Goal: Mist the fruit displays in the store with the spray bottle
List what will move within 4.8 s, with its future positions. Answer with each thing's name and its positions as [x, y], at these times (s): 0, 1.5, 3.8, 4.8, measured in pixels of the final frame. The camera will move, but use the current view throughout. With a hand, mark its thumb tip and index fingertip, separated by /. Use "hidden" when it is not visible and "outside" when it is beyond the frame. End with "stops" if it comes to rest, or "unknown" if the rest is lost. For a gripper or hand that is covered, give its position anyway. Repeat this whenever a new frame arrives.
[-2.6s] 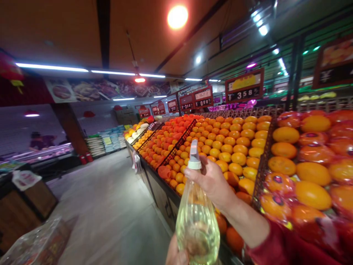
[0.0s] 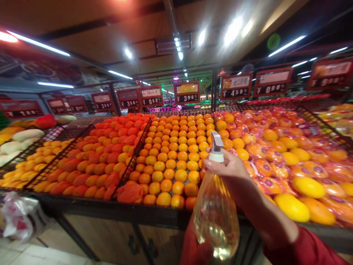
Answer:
clear yellowish spray bottle: [216, 203] outside outside outside
left hand: [208, 245]/[215, 212] outside unknown
right hand: [202, 160]/[207, 158] [254, 215]/[251, 208] outside outside

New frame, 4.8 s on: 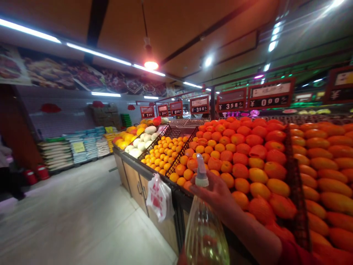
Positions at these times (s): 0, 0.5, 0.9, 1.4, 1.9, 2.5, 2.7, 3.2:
clear yellowish spray bottle: [205, 221] [184, 197] [195, 175] [213, 163] [241, 153] [259, 157] [258, 157] [249, 162]
right hand: [191, 187]/[194, 181] [178, 170]/[184, 166] [190, 152]/[195, 151] [210, 138]/[214, 139] [238, 130]/[242, 133] [258, 131]/[264, 135] [259, 131]/[265, 136] [248, 139]/[253, 142]

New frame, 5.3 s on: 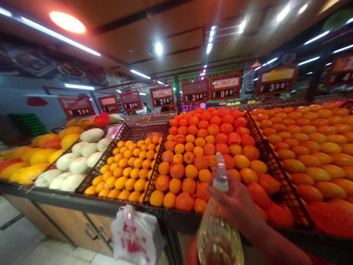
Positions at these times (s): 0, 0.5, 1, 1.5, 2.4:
clear yellowish spray bottle: [220, 221] [204, 222] [188, 224] [128, 238] [125, 185]

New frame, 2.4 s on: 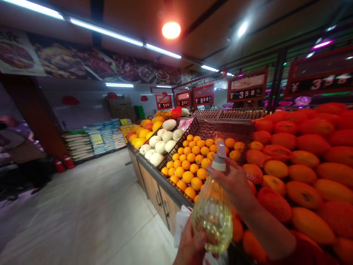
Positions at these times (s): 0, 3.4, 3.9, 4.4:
clear yellowish spray bottle: [213, 204] [134, 146] [131, 144] [132, 142]
right hand: [207, 166]/[210, 165] [134, 136]/[142, 134] [127, 132]/[135, 131] [129, 129]/[137, 129]

